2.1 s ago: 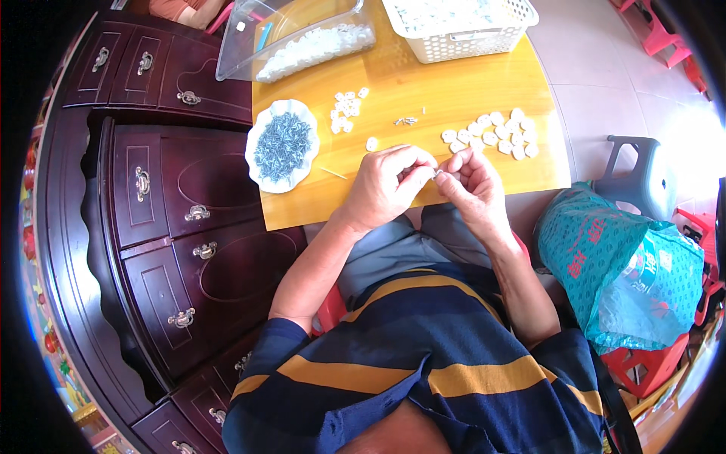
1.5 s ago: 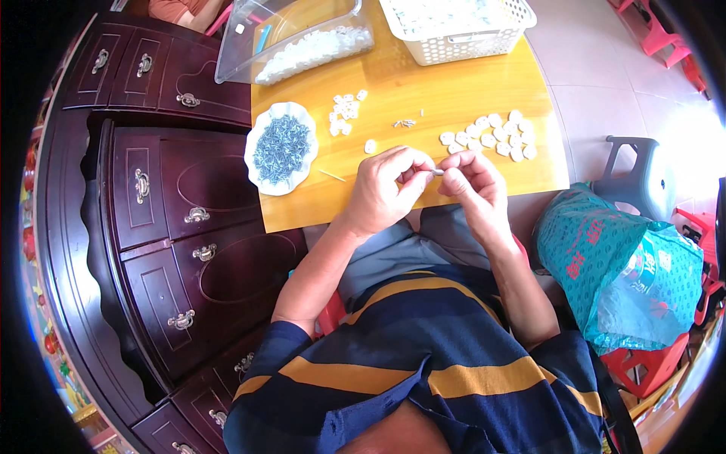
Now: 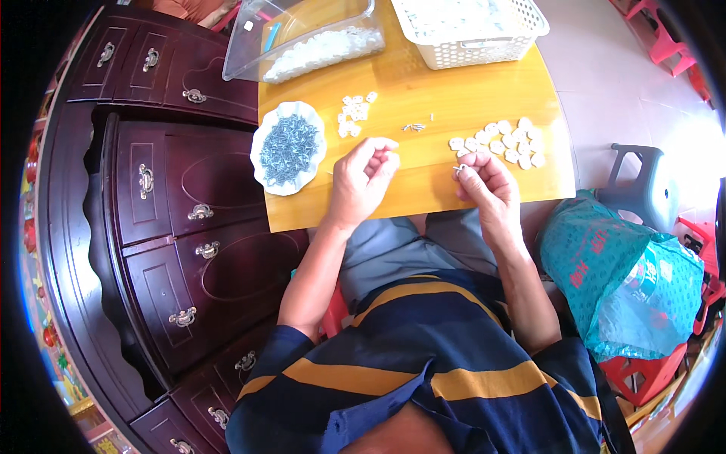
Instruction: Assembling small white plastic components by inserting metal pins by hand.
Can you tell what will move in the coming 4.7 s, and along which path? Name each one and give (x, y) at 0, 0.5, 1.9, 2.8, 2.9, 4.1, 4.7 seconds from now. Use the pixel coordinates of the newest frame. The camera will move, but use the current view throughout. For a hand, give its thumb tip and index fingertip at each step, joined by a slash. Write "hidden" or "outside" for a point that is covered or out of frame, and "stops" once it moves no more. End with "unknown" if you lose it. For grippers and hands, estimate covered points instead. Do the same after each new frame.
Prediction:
small white plastic component: hidden (477, 218) (434, 174) (434, 174) (434, 174) (441, 179) (441, 182)
small metal pins: (457, 168) (480, 158) (445, 175) (444, 177) (444, 176) hidden hidden
left hand: (396, 161)/(394, 154) (473, 217)/(471, 213) (431, 181)/(433, 164) (433, 181)/(436, 165) (433, 180)/(436, 164) (449, 196)/(453, 160) (445, 193)/(449, 172)
right hand: (463, 170)/(459, 162) (483, 162)/(480, 153) (450, 179)/(448, 169) (446, 180)/(445, 171) (446, 180)/(445, 171) (447, 179)/(441, 179) (455, 174)/(439, 179)

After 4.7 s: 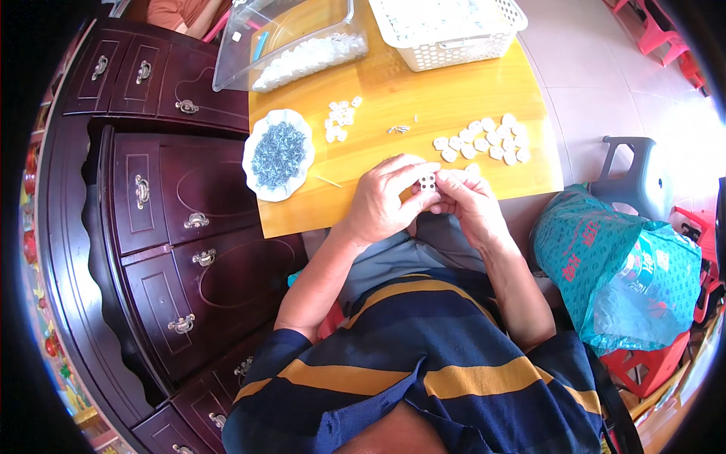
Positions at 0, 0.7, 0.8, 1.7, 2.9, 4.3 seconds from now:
small white plastic component: (428, 182) (431, 181) (431, 181) (478, 219) hidden hidden
left hand: (432, 193)/(435, 171) (432, 188)/(436, 171) (432, 187)/(436, 169) (468, 221)/(477, 173) (483, 257)/(501, 218) (469, 212)/(474, 173)
right hand: (442, 174)/(426, 179) (443, 176)/(428, 185) (445, 176)/(429, 183) (498, 203)/(473, 201) (494, 197)/(474, 194) (522, 209)/(516, 218)

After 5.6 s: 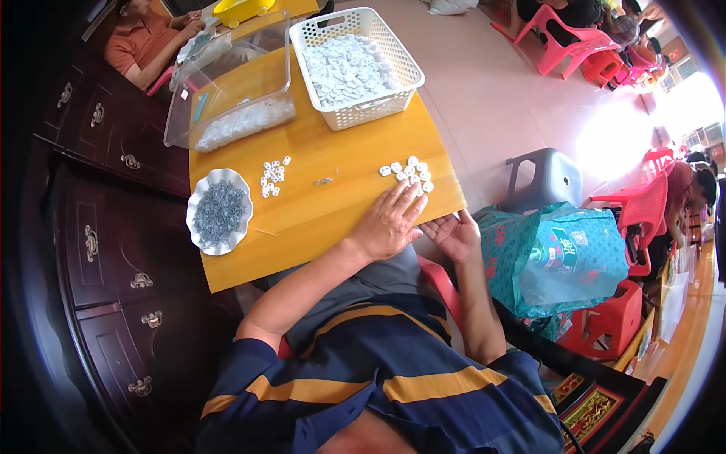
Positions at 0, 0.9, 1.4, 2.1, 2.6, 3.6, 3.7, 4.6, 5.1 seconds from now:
bunch of assembled white components: (411, 174) (411, 174) (411, 174) (411, 174) (423, 233) (421, 233) (422, 232) (415, 240) (409, 245)
left hand: (420, 233)/(424, 197) (427, 226)/(434, 191) (429, 272)/(439, 236) (431, 243)/(434, 199) (419, 214)/(413, 170) (412, 202)/(407, 157) (423, 197)/(419, 152) (435, 257)/(449, 234) (364, 234)/(366, 208)
right hand: (463, 203)/(436, 195) (434, 214)/(417, 208) (433, 213)/(414, 210) (430, 217)/(416, 215) (429, 216)/(412, 215) (428, 217)/(408, 218) (432, 219)/(413, 218) (430, 224)/(415, 224) (439, 216)/(431, 221)

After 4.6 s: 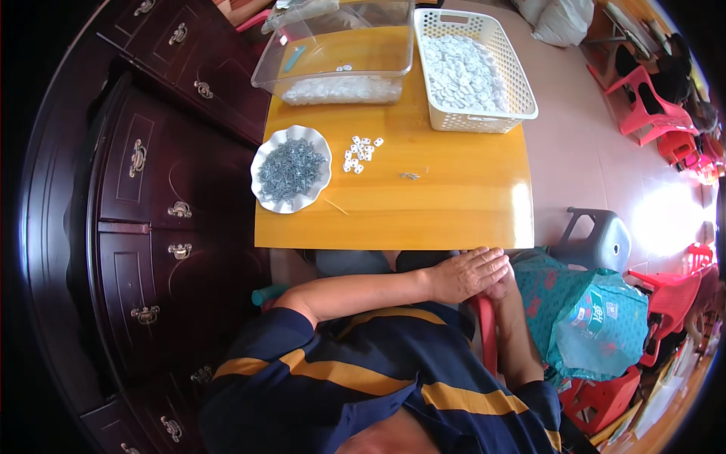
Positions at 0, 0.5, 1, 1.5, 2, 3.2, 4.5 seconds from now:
clear plastic bin: (337, 57) (337, 57) (337, 57) (337, 57) (324, 44) (281, 30) (254, 44)
bunch of assembled white components: (486, 266) (487, 271) (500, 80) hidden hidden hidden hidden
left hand: (486, 283)/(506, 266) (431, 241)/(443, 217) (418, 238)/(423, 220) (419, 236)/(423, 220) (417, 236)/(422, 221) (302, 75)/(272, 45) (393, 115)/(387, 33)
right hand: (486, 248)/(473, 244) (502, 246)/(494, 248) (506, 52)/(511, 52) (409, 49)/(434, 39) (404, 42)/(409, 29) (408, 67)/(422, 29) (391, 49)/(398, 11)

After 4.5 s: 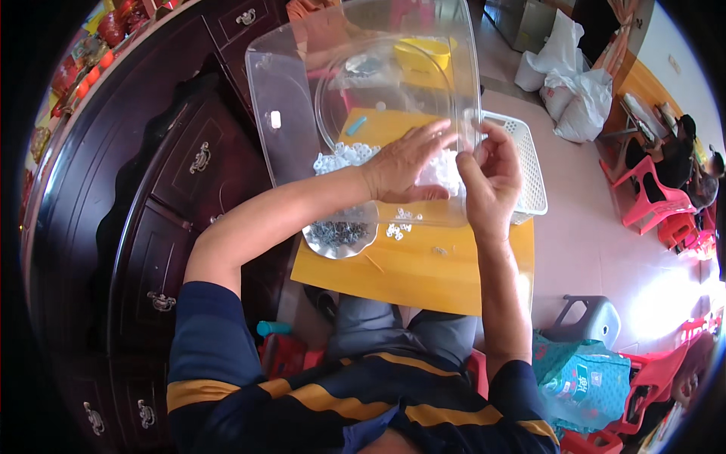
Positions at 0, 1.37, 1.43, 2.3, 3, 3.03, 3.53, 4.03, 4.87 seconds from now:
clear plastic bin: (369, 113) (394, 118) (400, 118) (403, 135) (402, 143) stops
handful of white plastic shells: (440, 170) (413, 105) (417, 101) (421, 230) (470, 269) (471, 268) (463, 260) (456, 252) (457, 263)
left hand: (449, 198)/(459, 135) (423, 108)/(417, 120) (421, 100)/(417, 114) (430, 231)/(426, 243) (477, 275)/(472, 269) (478, 273)/(472, 267) (477, 264)/(474, 259) (478, 265)/(487, 250) (416, 227)/(422, 219)
right hand: (464, 153)/(475, 126) (468, 130)/(474, 114) (469, 130)/(475, 115) (462, 137)/(469, 127) (512, 181)/(514, 173) (512, 192)/(514, 184) (496, 240)/(493, 232) (511, 230)/(498, 220) (476, 237)/(486, 226)

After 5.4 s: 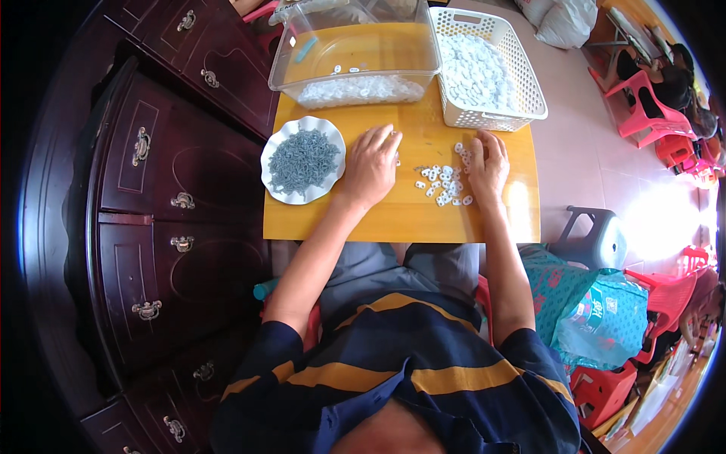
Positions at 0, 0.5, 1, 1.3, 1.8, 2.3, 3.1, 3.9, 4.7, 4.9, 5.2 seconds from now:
left hand: (394, 152)/(397, 135) (425, 182)/(436, 158) (433, 205)/(445, 178) (426, 211)/(439, 181) (411, 221)/(416, 183) (441, 250)/(454, 213) (407, 186)/(407, 169) (414, 162)/(411, 163) (463, 226)/(459, 227) (461, 229)/(459, 228) (452, 227)/(450, 226)
right hand: (475, 141)/(480, 133) (468, 186)/(476, 172) (464, 177)/(477, 160) (477, 195)/(487, 180) (468, 217)/(475, 207) (491, 212)/(491, 206) (482, 215)/(481, 209) (480, 214)/(479, 208) (469, 226)/(460, 230) (468, 228)/(461, 233) (459, 229)/(455, 233)

